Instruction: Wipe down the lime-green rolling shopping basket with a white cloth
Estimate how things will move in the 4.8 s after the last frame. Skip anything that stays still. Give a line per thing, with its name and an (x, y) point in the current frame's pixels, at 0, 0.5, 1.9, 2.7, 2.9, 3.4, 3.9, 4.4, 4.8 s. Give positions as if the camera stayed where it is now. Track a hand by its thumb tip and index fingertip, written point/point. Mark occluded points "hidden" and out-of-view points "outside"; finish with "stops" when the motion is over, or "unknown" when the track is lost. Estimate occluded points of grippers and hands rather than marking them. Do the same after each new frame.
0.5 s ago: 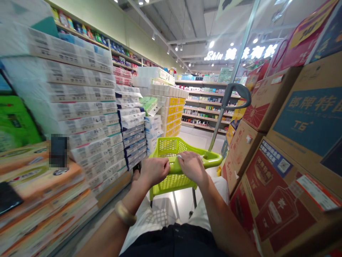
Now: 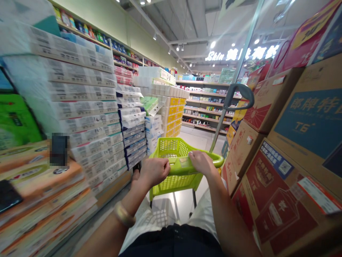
white cloth: (192, 154) (199, 159) (210, 163) (195, 164) (196, 164) (191, 166) (192, 165) (198, 164) (203, 163)
right hand: (190, 152)/(190, 160) (198, 163)/(194, 158) (210, 164)/(205, 158) (185, 173)/(180, 164) (188, 173)/(183, 165) (181, 178)/(174, 169) (183, 176)/(178, 168) (190, 170)/(186, 163) (201, 166)/(196, 160)

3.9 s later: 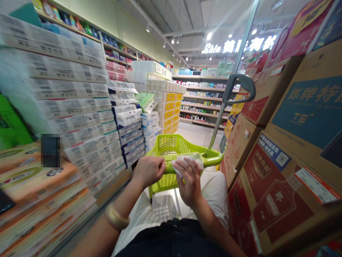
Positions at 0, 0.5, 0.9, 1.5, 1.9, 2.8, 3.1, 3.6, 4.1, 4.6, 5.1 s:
lime-green shopping basket cart: (175, 157) (176, 158) (177, 159) (176, 159) (175, 160) (176, 160) (176, 157) (176, 156) (168, 148) (171, 149) (173, 153)
white cloth: (189, 161) (196, 160) (200, 158) (196, 157) (186, 155) (211, 155) (200, 154) (203, 155) (185, 159) (178, 167) (184, 167)
left hand: (165, 163)/(160, 169) (164, 163)/(160, 169) (164, 163)/(160, 170) (165, 163)/(161, 169) (165, 163)/(161, 168) (158, 155)/(155, 162) (158, 150)/(155, 156) (154, 145)/(153, 150) (184, 155)/(185, 158) (173, 157)/(173, 164) (173, 154)/(170, 163)
right hand: (181, 173)/(175, 165) (188, 167)/(183, 160) (198, 162)/(193, 156) (192, 162)/(187, 156) (174, 156)/(171, 158) (212, 154)/(206, 155) (194, 155)/(192, 150) (202, 157)/(198, 152) (183, 164)/(179, 156) (178, 173)/(171, 165) (186, 174)/(181, 165)

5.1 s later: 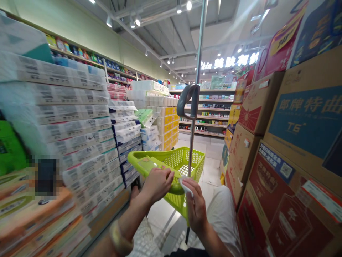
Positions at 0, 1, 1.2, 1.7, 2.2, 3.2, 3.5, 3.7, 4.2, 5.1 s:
white cloth: (186, 186) (186, 164) (186, 160) (186, 153) (189, 146) (194, 86) (167, 108) (174, 90) (184, 83) (192, 103)
left hand: (174, 171)/(172, 181) (174, 171)/(176, 172) (175, 172)/(176, 172) (176, 172)/(177, 175) (174, 173)/(176, 175) (174, 122)/(169, 100) (169, 125)/(170, 102) (170, 125)/(169, 100) (170, 124)/(170, 102) (175, 109)/(173, 101)

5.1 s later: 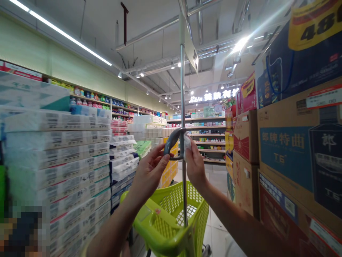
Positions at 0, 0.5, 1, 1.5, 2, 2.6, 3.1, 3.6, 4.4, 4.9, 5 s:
lime-green shopping basket cart: (172, 213) (169, 220) (174, 220) (178, 223) (173, 223) (171, 224) (171, 224) (172, 220) (171, 223) stops
white cloth: (187, 144) (183, 169) (184, 178) (184, 216) (180, 232) (175, 226) (173, 231) (169, 227) (168, 229) (161, 229) (164, 229)
left hand: (172, 156)/(170, 146) (170, 156)/(170, 145) (167, 156)/(166, 145) (180, 208)/(175, 189) (180, 229)/(181, 225) (165, 226)/(166, 225) (165, 225)/(163, 230) (164, 225)/(165, 229) (165, 219)/(160, 228) (161, 220)/(157, 225) (158, 220)/(154, 226)
right hand: (187, 150)/(183, 140) (185, 180)/(178, 169) (185, 169)/(180, 172) (181, 216)/(179, 222) (182, 244)/(173, 232) (172, 228)/(175, 198) (170, 209)/(167, 210) (168, 236)/(164, 214) (171, 236)/(163, 226) (163, 236)/(156, 228) (167, 235)/(161, 229)

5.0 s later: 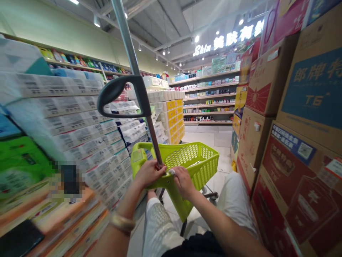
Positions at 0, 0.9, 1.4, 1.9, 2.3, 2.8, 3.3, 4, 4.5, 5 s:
white cloth: (172, 172) (176, 170) (174, 172) (172, 174) (178, 173) (185, 172) (185, 171) (191, 170) (168, 170) (180, 170)
left hand: (166, 167)/(163, 171) (158, 167)/(155, 159) (171, 176)/(172, 166) (168, 181)/(169, 175) (165, 183)/(166, 178) (167, 181)/(166, 177) (168, 177)/(167, 174) (163, 172)/(162, 170) stops
right hand: (176, 176)/(170, 172) (176, 173)/(170, 171) (176, 175)/(172, 170) (174, 177)/(169, 173) (178, 176)/(174, 173) (185, 173)/(181, 171) (186, 173)/(182, 170) (191, 172)/(187, 169) (171, 172)/(167, 167) (175, 173)/(170, 167)

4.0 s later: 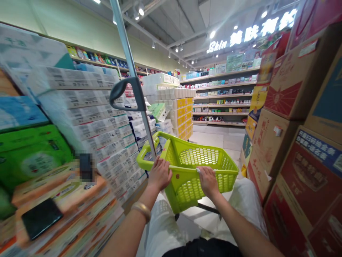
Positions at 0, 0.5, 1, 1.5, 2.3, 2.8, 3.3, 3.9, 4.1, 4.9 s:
white cloth: (199, 170) (176, 167) (188, 169) (193, 171) (201, 174) (175, 169) (182, 173) (192, 177) (180, 174) (181, 173)
left hand: (171, 169)/(170, 167) (173, 170)/(172, 166) (172, 172)/(171, 166) (170, 173)/(170, 166) (169, 173)/(169, 165) (170, 177)/(172, 164) (167, 180)/(168, 167) stops
right hand: (199, 172)/(195, 168) (179, 170)/(174, 164) (182, 171)/(178, 164) (194, 173)/(190, 167) (201, 175)/(198, 170) (177, 172)/(173, 167) (183, 177)/(180, 171) (192, 179)/(189, 174) (181, 177)/(178, 171) (181, 176)/(178, 171)

